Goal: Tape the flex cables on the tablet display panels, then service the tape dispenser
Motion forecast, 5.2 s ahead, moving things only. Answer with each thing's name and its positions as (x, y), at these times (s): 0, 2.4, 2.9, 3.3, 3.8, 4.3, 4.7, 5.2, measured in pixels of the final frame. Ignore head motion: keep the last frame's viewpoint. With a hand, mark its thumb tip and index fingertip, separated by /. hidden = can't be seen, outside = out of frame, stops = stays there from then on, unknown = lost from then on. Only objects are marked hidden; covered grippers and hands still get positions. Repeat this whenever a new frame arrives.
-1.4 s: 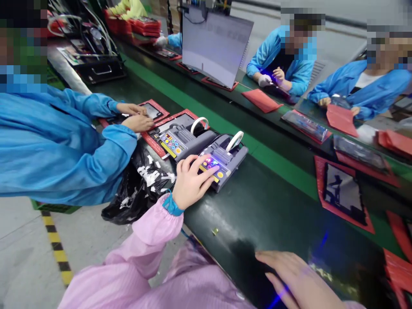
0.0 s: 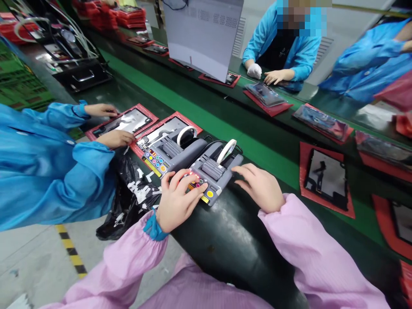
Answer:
white tape roll: (227, 153) (227, 153) (227, 153) (227, 153) (242, 138) (266, 184) (253, 228) hidden
left hand: (199, 191)/(206, 187) (214, 164)/(230, 166) (205, 136)/(213, 144) (216, 154)/(221, 145) (154, 205)/(165, 196) (259, 215)/(252, 216) (250, 236)/(251, 239) (243, 246)/(241, 250)

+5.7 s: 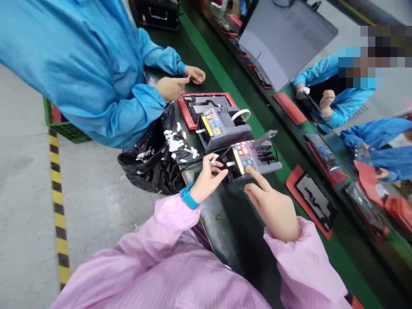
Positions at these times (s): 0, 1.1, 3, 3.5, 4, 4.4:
white tape roll: hidden (248, 197) (278, 230) (290, 231) (312, 247) (324, 251)
right hand: (253, 188)/(250, 195) (244, 185)/(245, 189) (275, 219)/(275, 209) (283, 221)/(279, 212) (317, 249)/(314, 245) (266, 230)/(264, 221)

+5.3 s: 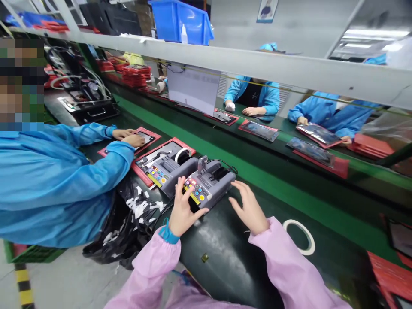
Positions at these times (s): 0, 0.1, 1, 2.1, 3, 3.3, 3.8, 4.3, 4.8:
small clear dropper bottle: (184, 35) (184, 35) (184, 35) (123, 26) (280, 241) (300, 289) (284, 271) (291, 267) (271, 268)
white wiping cloth: hidden hidden hidden (126, 54) (245, 267) (254, 287) (258, 266) stops
left hand: (206, 206)/(194, 186) (206, 205)/(187, 185) (90, 138)/(77, 131) (105, 143)/(122, 147) (246, 262)/(252, 260) (257, 276)/(251, 274) (255, 282)/(262, 273) (252, 280)/(258, 272) (258, 281)/(258, 264)
right hand: (230, 198)/(230, 182) (222, 201)/(228, 178) (200, 60)/(203, 45) (127, 47)/(130, 43) (277, 244)/(273, 232) (291, 283)/(291, 278) (277, 270)/(278, 269) (288, 264)/(284, 257) (266, 268)/(262, 262)

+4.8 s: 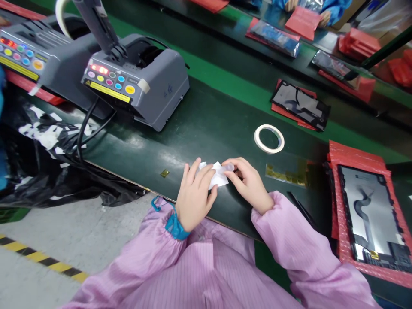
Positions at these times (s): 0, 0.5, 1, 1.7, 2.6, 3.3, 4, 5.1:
small clear dropper bottle: (228, 168) (229, 168) (230, 169) (241, 170) (254, 158) (244, 171) (238, 174) (234, 176)
white wiping cloth: (216, 175) (217, 175) (214, 174) (215, 175) (218, 177) (113, 163) (127, 120) (152, 151)
left hand: (216, 185)/(216, 171) (215, 184)/(217, 178) (217, 186)/(222, 183) (217, 187)/(223, 183) (217, 176)/(213, 168) (114, 147)/(103, 151) (115, 107)/(116, 110) (138, 133)/(148, 133)
right hand: (225, 172)/(221, 168) (227, 171)/(226, 169) (226, 169)/(228, 171) (235, 169)/(236, 167) (261, 151)/(254, 154) (247, 164)/(244, 165) (242, 166)/(243, 166) (242, 167)/(243, 167)

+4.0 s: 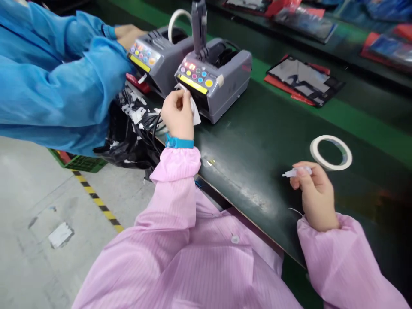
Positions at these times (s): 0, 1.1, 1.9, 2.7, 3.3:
small clear dropper bottle: (297, 173) (297, 173) (342, 141) (364, 139) (396, 140)
white wiping cloth: (192, 106) (212, 133) (275, 177) (269, 177) (263, 177)
left hand: (187, 92)/(187, 95) (209, 114)/(212, 117) (291, 162)/(265, 161) (266, 159)/(263, 148) (265, 164)/(275, 166)
right hand: (298, 167)/(295, 169) (297, 168)/(294, 170) (331, 147)/(332, 132) (360, 141)/(348, 129) (390, 146)/(377, 127)

